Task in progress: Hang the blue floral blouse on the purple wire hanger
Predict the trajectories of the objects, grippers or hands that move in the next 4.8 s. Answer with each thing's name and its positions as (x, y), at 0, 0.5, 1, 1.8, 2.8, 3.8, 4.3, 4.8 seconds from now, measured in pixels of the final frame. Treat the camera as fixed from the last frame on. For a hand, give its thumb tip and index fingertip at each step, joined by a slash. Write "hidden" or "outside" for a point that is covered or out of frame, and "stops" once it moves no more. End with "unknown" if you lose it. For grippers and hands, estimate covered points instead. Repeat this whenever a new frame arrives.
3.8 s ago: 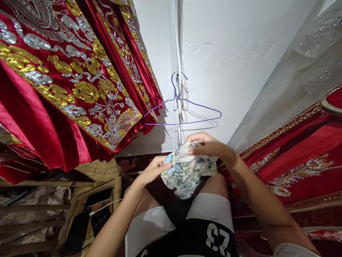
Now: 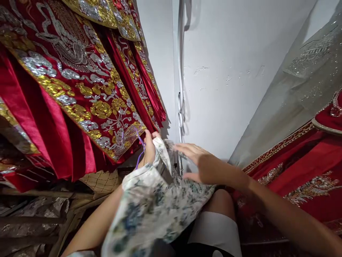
blue floral blouse: (155, 207) (131, 207) (175, 152) (170, 157) (185, 152) (184, 156) (185, 151) (189, 193)
purple wire hanger: (143, 156) (157, 148) (191, 110) (186, 122) stops
left hand: (149, 127)/(159, 142) (179, 127)/(185, 131) unknown
right hand: (182, 179)/(170, 150) (181, 174)/(178, 146) (198, 134)/(203, 111) (185, 180)/(190, 191) (185, 185)/(187, 192) (185, 137)/(189, 142) (188, 172)/(193, 181) (197, 170)/(183, 175)

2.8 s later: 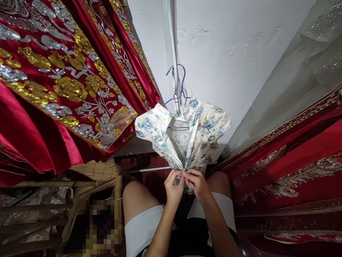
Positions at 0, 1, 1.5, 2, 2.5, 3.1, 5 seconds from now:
blue floral blouse: (183, 139) (181, 143) (183, 138) (187, 179) (185, 163) (176, 151) (142, 196)
left hand: (183, 174)/(185, 176) (183, 116)/(182, 119) (134, 141)/(134, 144) (184, 161)/(185, 164) (175, 168)/(174, 171) (145, 134)/(145, 136) unknown
right hand: (183, 171)/(185, 178) (181, 122)/(186, 127) (185, 159)/(191, 168) (195, 156)/(181, 162) (187, 136)/(183, 135) (206, 128)/(206, 131) (169, 207)/(168, 157)

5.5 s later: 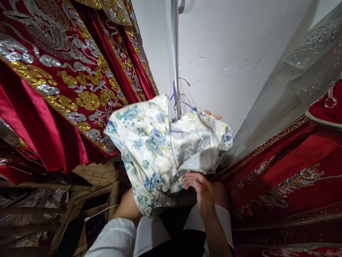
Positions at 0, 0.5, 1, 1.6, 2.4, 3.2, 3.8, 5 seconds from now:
blue floral blouse: (163, 150) (165, 154) (180, 146) (183, 153) (175, 142) (185, 183) (178, 184) (179, 157)
right hand: (192, 179)/(185, 176) (180, 176)/(180, 188) (173, 173)/(174, 182) (180, 123)/(177, 129) (179, 161)/(181, 169) (190, 168)/(180, 170) (186, 168)/(185, 169) (195, 132)/(198, 136)

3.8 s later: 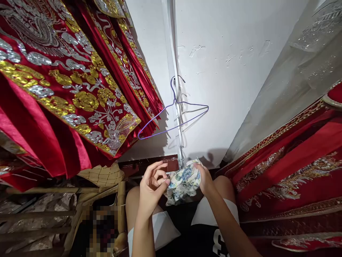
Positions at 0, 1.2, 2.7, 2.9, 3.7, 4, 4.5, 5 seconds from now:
blue floral blouse: (184, 182) (183, 155) (191, 155) (187, 155) (162, 192) (135, 206) (134, 207) (173, 151)
purple wire hanger: (175, 116) (175, 116) (176, 109) (176, 112) (133, 152) (133, 163) (132, 168) (188, 101)
left hand: (170, 180)/(164, 165) (154, 156)/(154, 158) (152, 112)/(156, 114) (144, 127)/(146, 122) (154, 130)/(150, 126) (171, 142)/(162, 134) (159, 156)/(153, 144) unknown
right hand: (191, 165)/(190, 167) (199, 128)/(201, 132) unknown

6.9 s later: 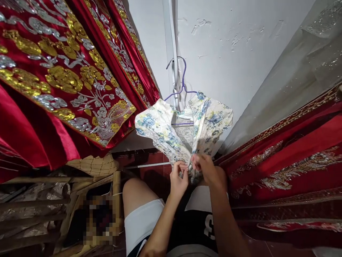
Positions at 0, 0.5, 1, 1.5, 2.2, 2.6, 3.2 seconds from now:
blue floral blouse: (184, 136) (177, 138) (177, 133) (182, 142) (175, 175) (182, 164) (176, 151)
left hand: (187, 168)/(185, 166) (176, 146)/(177, 138) (140, 98)/(142, 100) (150, 150)/(153, 149) (174, 154)/(176, 154) (172, 167)/(173, 168) (145, 148)/(143, 150)
right hand: (191, 153)/(191, 162) (190, 106)/(189, 116) (184, 130)/(184, 138) (191, 157)/(188, 166) (177, 164)/(170, 159) (183, 138)/(183, 139) (199, 123)/(202, 127)

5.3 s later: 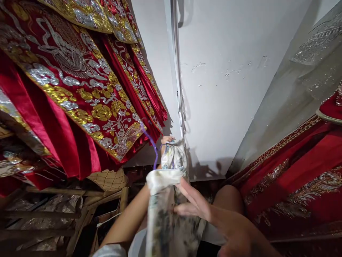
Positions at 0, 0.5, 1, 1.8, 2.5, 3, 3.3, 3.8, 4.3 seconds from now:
blue floral blouse: hidden (172, 157) (173, 158) (182, 152) (191, 154) (181, 152) (184, 145) (191, 159) (187, 180)

